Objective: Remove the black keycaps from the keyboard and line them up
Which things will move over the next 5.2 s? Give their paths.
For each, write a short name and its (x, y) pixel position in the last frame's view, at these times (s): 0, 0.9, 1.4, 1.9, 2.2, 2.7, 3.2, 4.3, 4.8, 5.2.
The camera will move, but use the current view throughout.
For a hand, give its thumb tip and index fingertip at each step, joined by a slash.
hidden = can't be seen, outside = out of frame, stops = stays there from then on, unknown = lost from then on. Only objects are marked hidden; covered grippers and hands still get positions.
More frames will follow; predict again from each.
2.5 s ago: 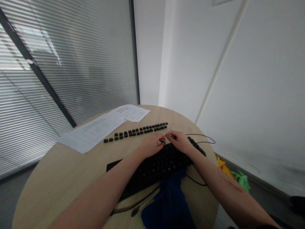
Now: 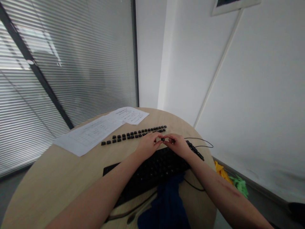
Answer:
wire keycap puller with black handle: (171, 140) hidden hidden (188, 126) (184, 137) (188, 136) (191, 136) hidden (192, 136) (190, 137)
black keycap: (163, 139) (169, 130) stops
left hand: (161, 142)/(162, 138) (159, 149)/(159, 150) (160, 148)/(159, 149) (160, 148)/(159, 150) (162, 150)/(160, 152) stops
right hand: (164, 142)/(163, 138) (171, 132)/(171, 131) (169, 130)/(168, 128) (191, 117)/(183, 122) (188, 134)/(186, 135) unknown

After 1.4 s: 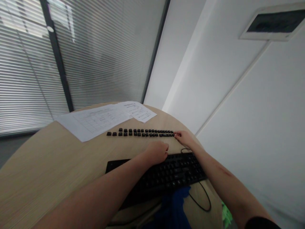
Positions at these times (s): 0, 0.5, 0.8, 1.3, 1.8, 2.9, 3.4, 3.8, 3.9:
wire keycap puller with black handle: hidden (201, 137) (195, 148) (199, 148) (201, 148) hidden (202, 149) stops
right hand: (175, 136)/(174, 134) (208, 129)/(196, 132) (202, 146)/(197, 146) unknown

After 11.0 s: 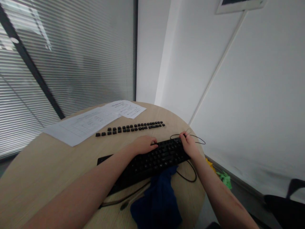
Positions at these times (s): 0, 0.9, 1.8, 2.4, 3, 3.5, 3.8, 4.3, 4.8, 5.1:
wire keycap puller with black handle: (185, 134) (187, 134) (182, 137) (185, 136) (186, 136) (187, 136) (173, 144) (169, 144) (173, 141) (173, 140)
left hand: (157, 146)/(155, 146) (157, 146)/(156, 146) (156, 148)/(154, 147) (155, 149)/(154, 146) (156, 146)/(155, 146) (157, 143)/(157, 142) (161, 145)/(161, 140) (161, 144)/(159, 143) (160, 143)/(160, 140) (161, 143)/(161, 140)

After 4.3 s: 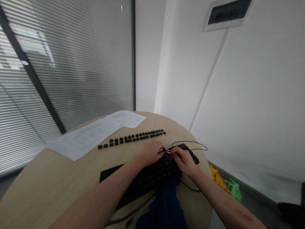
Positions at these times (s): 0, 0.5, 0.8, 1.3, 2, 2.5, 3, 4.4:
wire keycap puller with black handle: (172, 153) (176, 149) (176, 148) (173, 152) (172, 153) (172, 154) (172, 154) (175, 152)
right hand: (174, 154)/(171, 157) (181, 148)/(175, 150) (177, 150)/(171, 148) (171, 154)/(168, 149) (170, 155)/(168, 151) (170, 156)/(168, 152) (170, 156)/(169, 153) (174, 153)/(171, 151)

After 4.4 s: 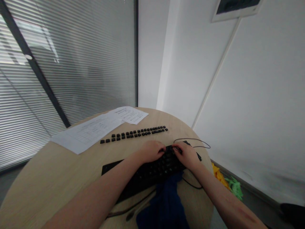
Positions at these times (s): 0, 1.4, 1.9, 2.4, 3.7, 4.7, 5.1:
left hand: (162, 153)/(164, 154) (167, 150)/(169, 149) (172, 154)/(171, 151) (172, 153)/(170, 149) (169, 150)/(173, 146) (168, 152)/(170, 149) (168, 150)/(169, 148)
right hand: (175, 150)/(172, 148) (173, 149)/(173, 148) (174, 150)/(173, 155) (177, 148)/(173, 149) (174, 150)/(172, 147) stops

